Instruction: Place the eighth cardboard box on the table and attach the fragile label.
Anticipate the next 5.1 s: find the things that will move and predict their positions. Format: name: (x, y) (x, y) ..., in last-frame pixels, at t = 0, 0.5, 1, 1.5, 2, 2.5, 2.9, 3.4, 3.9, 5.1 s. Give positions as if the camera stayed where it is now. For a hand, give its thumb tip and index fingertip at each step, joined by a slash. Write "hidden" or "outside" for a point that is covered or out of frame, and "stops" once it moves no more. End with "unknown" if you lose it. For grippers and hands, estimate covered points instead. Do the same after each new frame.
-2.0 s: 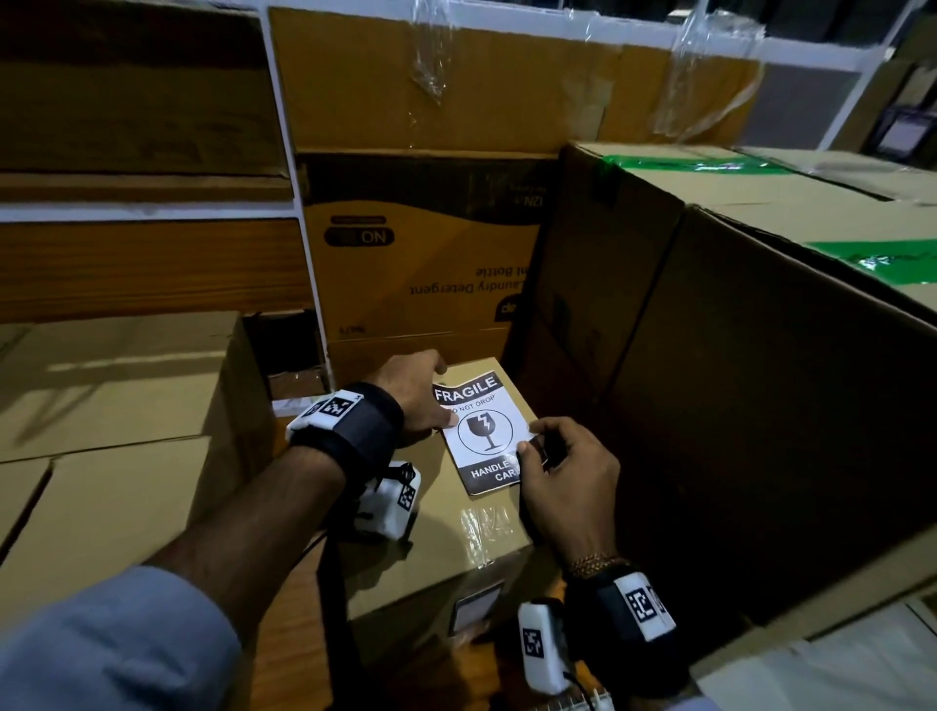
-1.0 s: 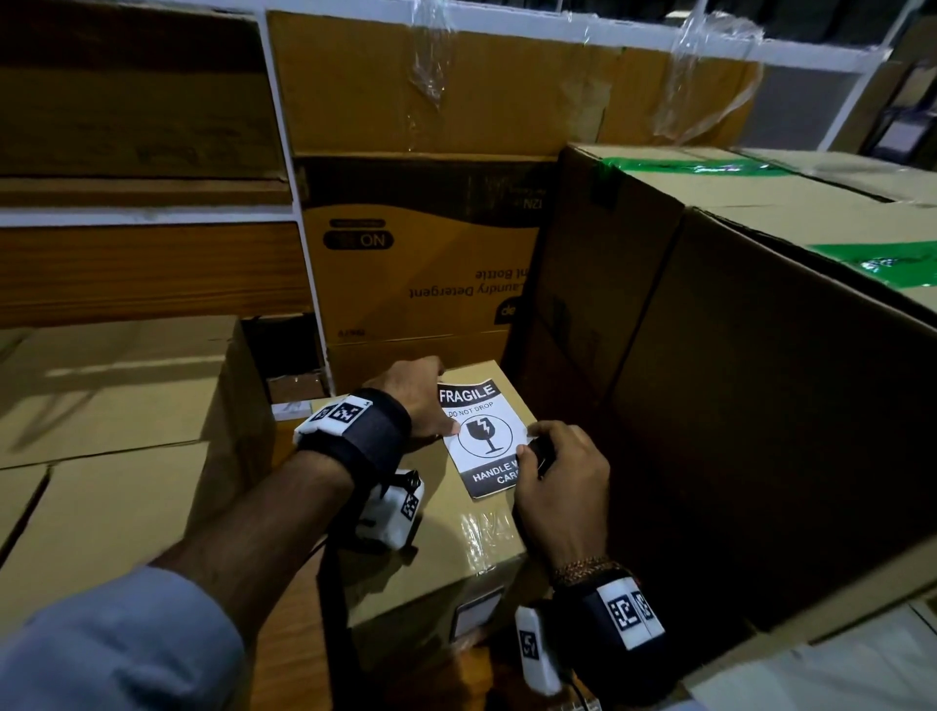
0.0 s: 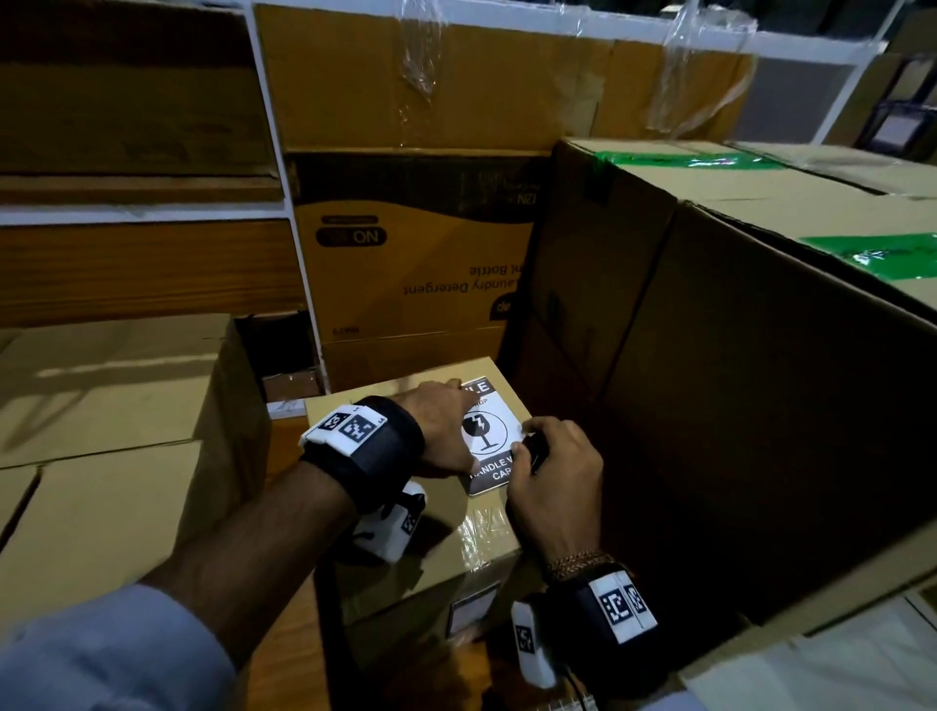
black and white fragile label: (485, 432) (479, 433) (478, 434) (479, 433) (472, 434) (473, 434) (477, 435) (469, 436) (462, 440) (449, 428)
left hand: (480, 468)/(472, 407) (478, 495)/(467, 392) (479, 495)/(462, 389) (480, 492)/(458, 381) (478, 497)/(470, 387) (480, 490)/(466, 399) (484, 501)/(457, 406) (422, 438)/(405, 387) (422, 440)/(417, 375) (414, 444)/(396, 359)
right hand: (518, 446)/(523, 426) (521, 446)/(526, 432) (503, 463)/(510, 412) (508, 454)/(505, 409) (479, 441)/(475, 390) (490, 447)/(489, 389) (561, 493)/(524, 438) (521, 517)/(506, 438) (466, 529)/(449, 485) (434, 430)/(429, 404)

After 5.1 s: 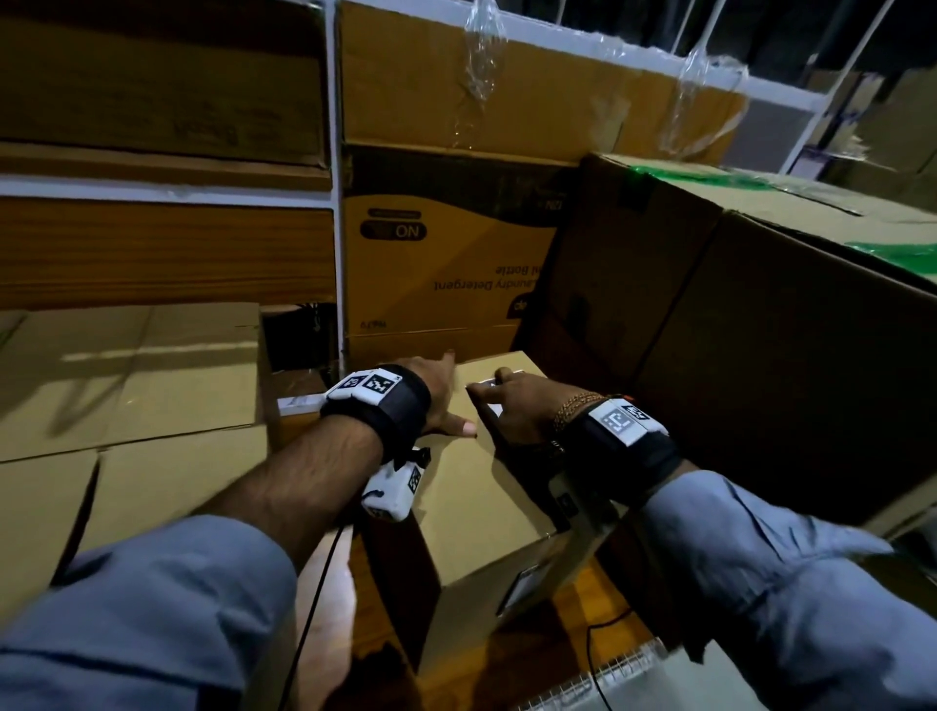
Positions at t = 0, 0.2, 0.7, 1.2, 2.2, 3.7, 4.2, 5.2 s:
small cardboard box with clear tape: (486, 501) (487, 501) (488, 499) (493, 495) (488, 489) (480, 487) (482, 486) (492, 427)
black and white fragile label: (501, 413) (503, 414) (521, 419) (526, 411) (532, 410) (534, 410) (538, 412) (572, 407)
left hand: (474, 428)/(446, 349) (477, 425)/(462, 349) (482, 421)/(459, 365) (483, 421)/(458, 363) (482, 421)/(459, 360) (498, 471)/(551, 436) (489, 469)/(475, 448) (481, 515)/(394, 365)
right hand: (490, 415)/(476, 392) (497, 423)/(500, 376) (503, 455)/(519, 403) (495, 440)/(503, 399) (520, 457)/(514, 412) (565, 459)/(578, 406) (565, 458)/(579, 406) (584, 421)/(614, 430)

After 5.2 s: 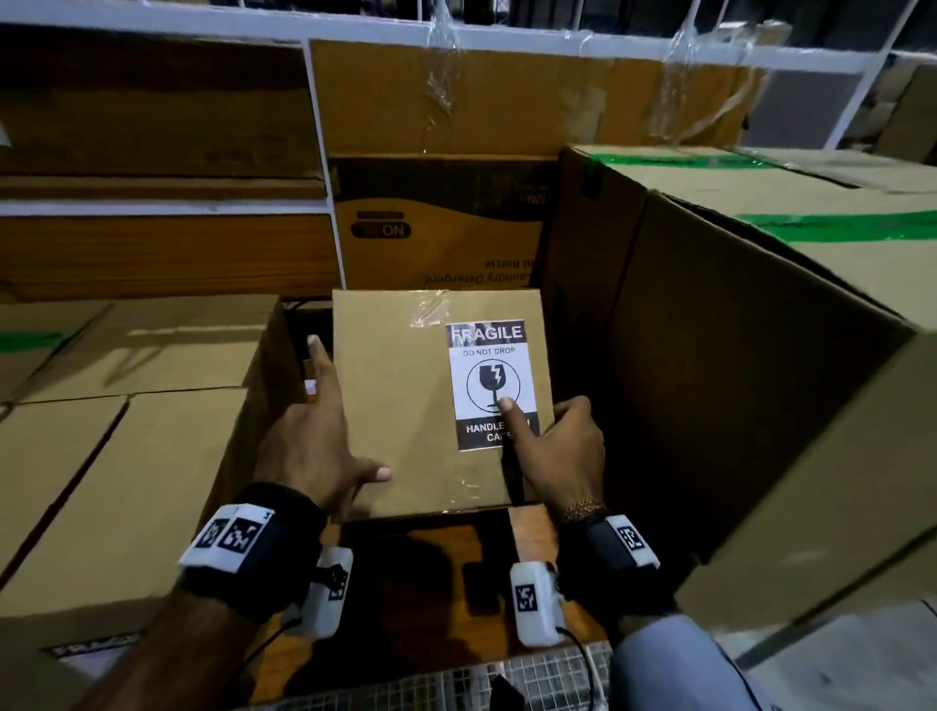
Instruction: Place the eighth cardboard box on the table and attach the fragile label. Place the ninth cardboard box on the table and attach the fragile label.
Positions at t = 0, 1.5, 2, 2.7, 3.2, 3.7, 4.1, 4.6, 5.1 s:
small cardboard box with clear tape: (439, 403) (367, 394) (361, 390) (332, 390) stops
black and white fragile label: (492, 384) (399, 440) (389, 439) (438, 473) (515, 527) (515, 527) (515, 527) hidden hidden
cardboard box with green tape: (783, 359) (783, 359) (783, 359) (783, 359) (783, 359) (778, 367) (711, 355) (541, 331) (411, 472)
left hand: (390, 472)/(308, 334) (202, 385)/(198, 340) (263, 380)/(248, 344) (583, 274)/(595, 254) outside (899, 390)/(859, 294) (852, 422)/(688, 307) (618, 552)/(361, 465) (258, 664)/(33, 474)
right hand: (502, 397)/(549, 412) (405, 449)/(420, 424) (426, 460)/(429, 419) (687, 359)/(668, 313) outside outside outside outside (562, 582)/(715, 418)

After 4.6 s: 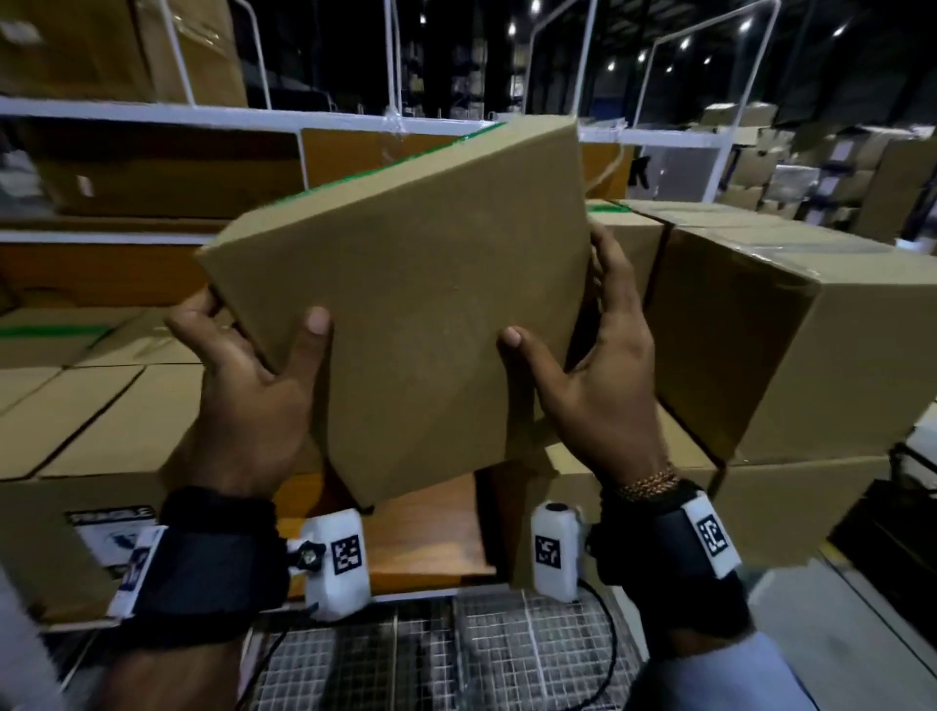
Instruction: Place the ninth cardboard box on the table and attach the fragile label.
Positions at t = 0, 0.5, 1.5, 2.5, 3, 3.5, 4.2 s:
cardboard box with green tape: (410, 301) (322, 403) (349, 491) (357, 476) (484, 447) (484, 447) hidden
left hand: (318, 313)/(231, 283) (192, 398)/(106, 313) (268, 496)/(249, 431) (97, 508)/(101, 460) outside outside outside
right hand: (515, 325)/(604, 229) (349, 387)/(429, 307) (370, 431)/(402, 411) (333, 440)/(361, 434) (15, 467)/(42, 438) outside outside

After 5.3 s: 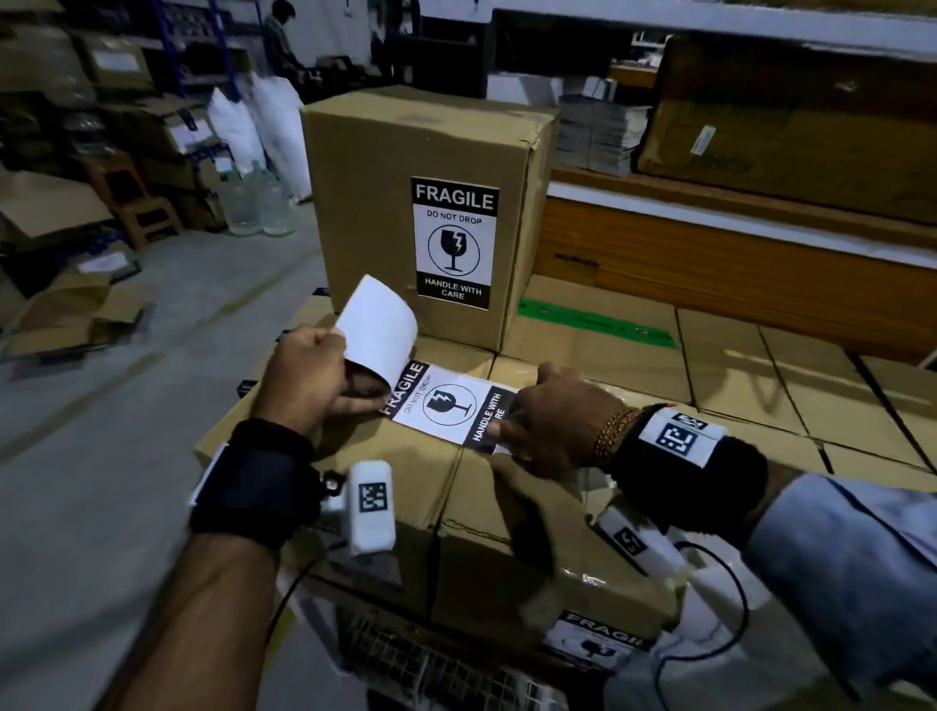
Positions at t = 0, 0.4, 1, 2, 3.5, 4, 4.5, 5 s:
long white label backing strip: (483, 422) (497, 424) (499, 425) (537, 442) (575, 533) (563, 524) (581, 493) (590, 478)
black and white fragile label: (449, 405) (468, 415) (473, 415) (475, 412) (505, 499) (495, 486) (464, 399) (395, 335)
left hand: (337, 334)/(351, 342) (307, 346)/(287, 341) (399, 405)/(411, 371) (540, 476)/(521, 442) (561, 577)/(555, 557) (516, 478)/(510, 498) (405, 372)/(413, 380) (333, 313)/(351, 318)
right hand: (487, 424)/(515, 414) (506, 429)/(545, 392) (504, 434)/(539, 416) (566, 470)/(544, 442) (612, 604)/(584, 570) (588, 579)/(576, 551) (575, 556)/(570, 490) (578, 532)/(595, 508)

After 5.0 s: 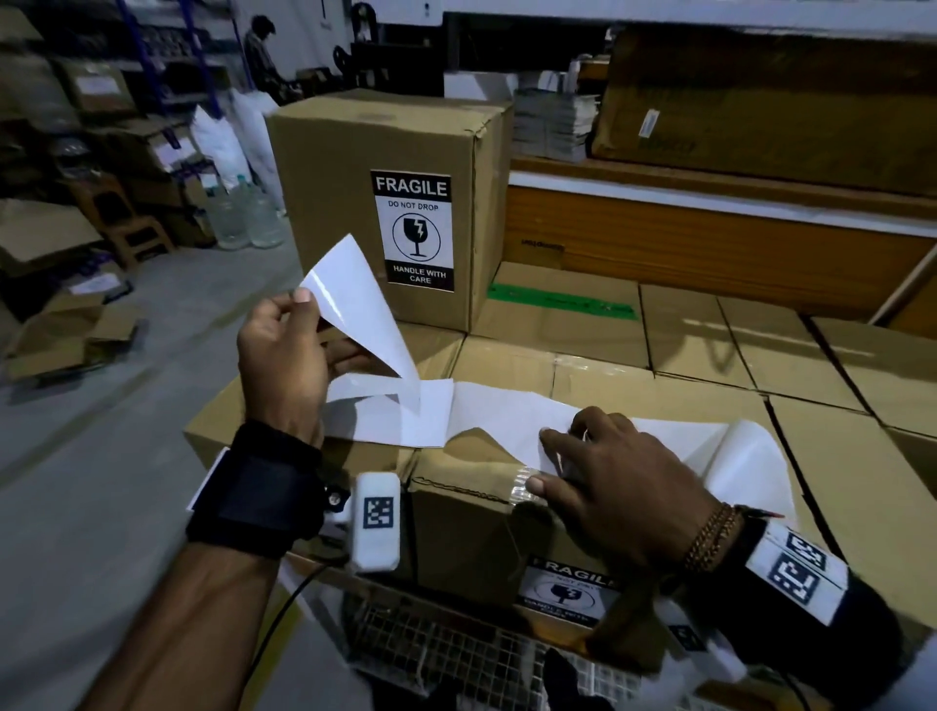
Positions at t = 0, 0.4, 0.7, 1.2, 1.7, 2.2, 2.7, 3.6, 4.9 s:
long white label backing strip: (542, 428) (535, 421) (576, 455) (625, 523) (650, 479) (643, 426) (675, 430) (637, 514) (749, 222)
black and white fragile label: (359, 311) (439, 294) (511, 293) (642, 346) (590, 335) (527, 263) (556, 260) (607, 314) (487, 190)
left hand: (299, 292)/(317, 297) (391, 259)/(394, 268) (480, 260)/(477, 264) (574, 291)/(552, 294) (503, 270)/(490, 269) (445, 212)/(442, 219) (495, 219)/(489, 227) (546, 258)/(530, 268) (399, 145)/(398, 149)
right hand: (527, 471)/(552, 459) (537, 428)/(547, 383) (606, 370)/(595, 355) (625, 546)/(658, 530) (624, 460)/(663, 434) (622, 380)/(659, 348) (685, 341)/(711, 362) (659, 492)/(681, 487) outside

